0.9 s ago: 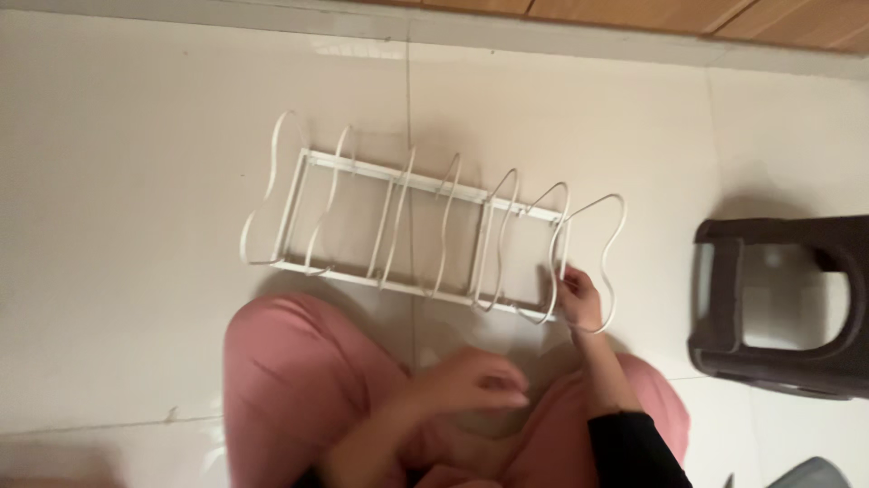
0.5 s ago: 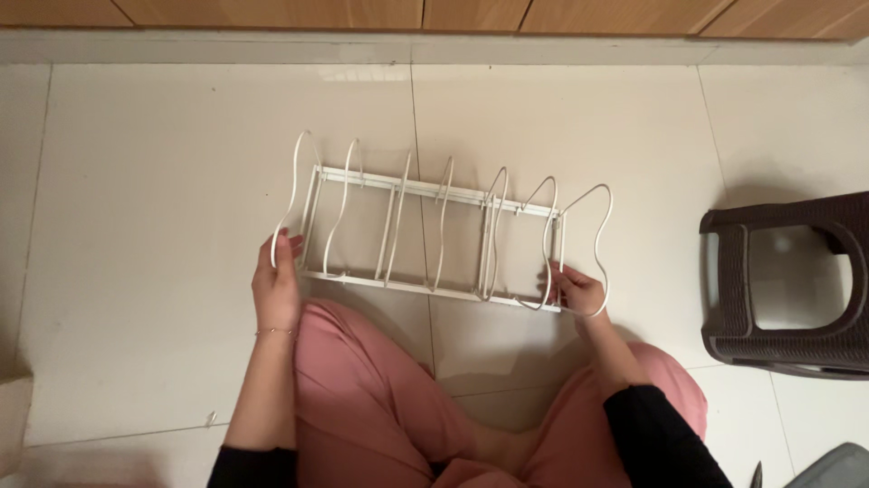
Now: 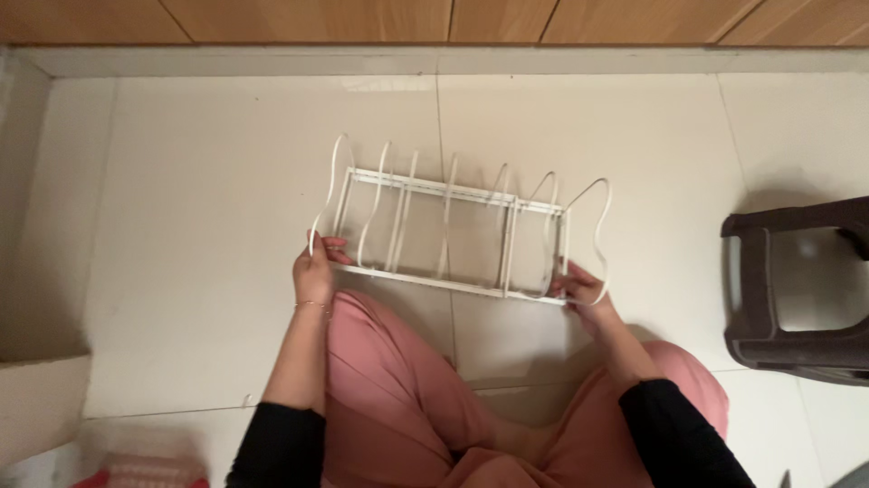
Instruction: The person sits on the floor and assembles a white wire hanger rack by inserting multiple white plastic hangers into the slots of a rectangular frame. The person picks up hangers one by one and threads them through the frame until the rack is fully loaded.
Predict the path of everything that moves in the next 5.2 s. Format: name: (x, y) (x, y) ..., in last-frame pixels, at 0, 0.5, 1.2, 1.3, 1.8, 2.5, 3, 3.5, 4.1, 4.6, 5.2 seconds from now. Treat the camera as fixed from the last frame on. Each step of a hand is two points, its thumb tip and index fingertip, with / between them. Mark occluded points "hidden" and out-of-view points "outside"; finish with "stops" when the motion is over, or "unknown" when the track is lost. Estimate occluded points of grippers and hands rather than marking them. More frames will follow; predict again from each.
white wire rack with dividers: (452, 230) (453, 231) (454, 236) (455, 235) (471, 235) (468, 235) (470, 235) (458, 235) (449, 233) (442, 234) (453, 236)
left hand: (314, 231)/(344, 244) (312, 231)/(345, 245) (371, 258)/(354, 232) (389, 245)/(368, 213) (379, 218)/(338, 202) (373, 195)/(352, 199) (385, 211)/(355, 204) (378, 203)/(356, 206) (374, 222)/(339, 190) (391, 229)/(381, 225) (376, 181)/(359, 160)
right hand: (564, 280)/(561, 262) (558, 276)/(554, 265) (561, 277)/(568, 276) (554, 275)/(564, 273) (573, 276)/(580, 251) (565, 275)/(570, 253) (573, 270)/(577, 246) (546, 271)/(550, 268) (600, 237)/(613, 229) (513, 260)/(568, 216) (582, 220)/(572, 229)

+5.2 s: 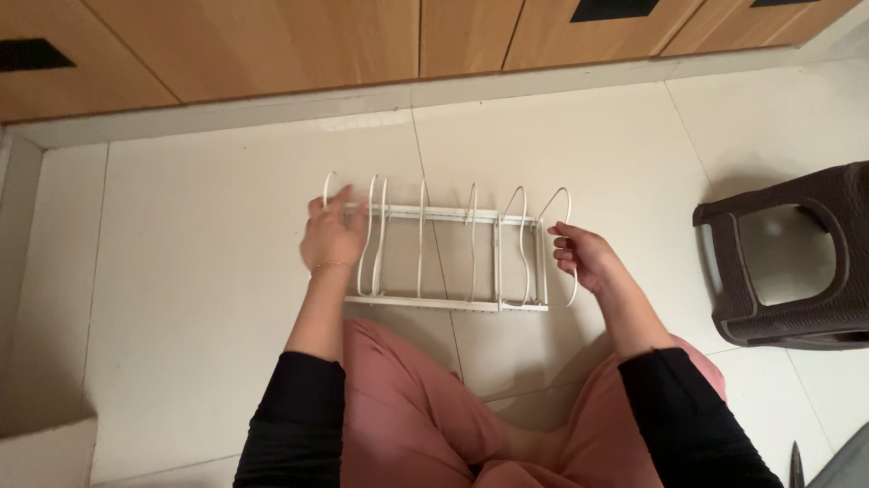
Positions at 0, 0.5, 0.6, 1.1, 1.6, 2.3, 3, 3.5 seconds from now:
white wire rack with dividers: (441, 252) (457, 250) (461, 251) (461, 252) (457, 249) (461, 250) (461, 246) (484, 165)
left hand: (364, 209)/(346, 192) (334, 212)/(325, 195) (339, 212)/(325, 195) (367, 214)/(352, 188) (433, 256)/(423, 234) (404, 311)/(410, 283) (342, 267)/(345, 268) (373, 193)/(379, 196)
right hand: (561, 224)/(552, 234) (625, 227)/(619, 239) (620, 227)/(611, 237) (604, 228)/(596, 232) (603, 238)/(594, 234) (627, 244)/(636, 230) (583, 279)/(578, 277) (604, 188)/(597, 182)

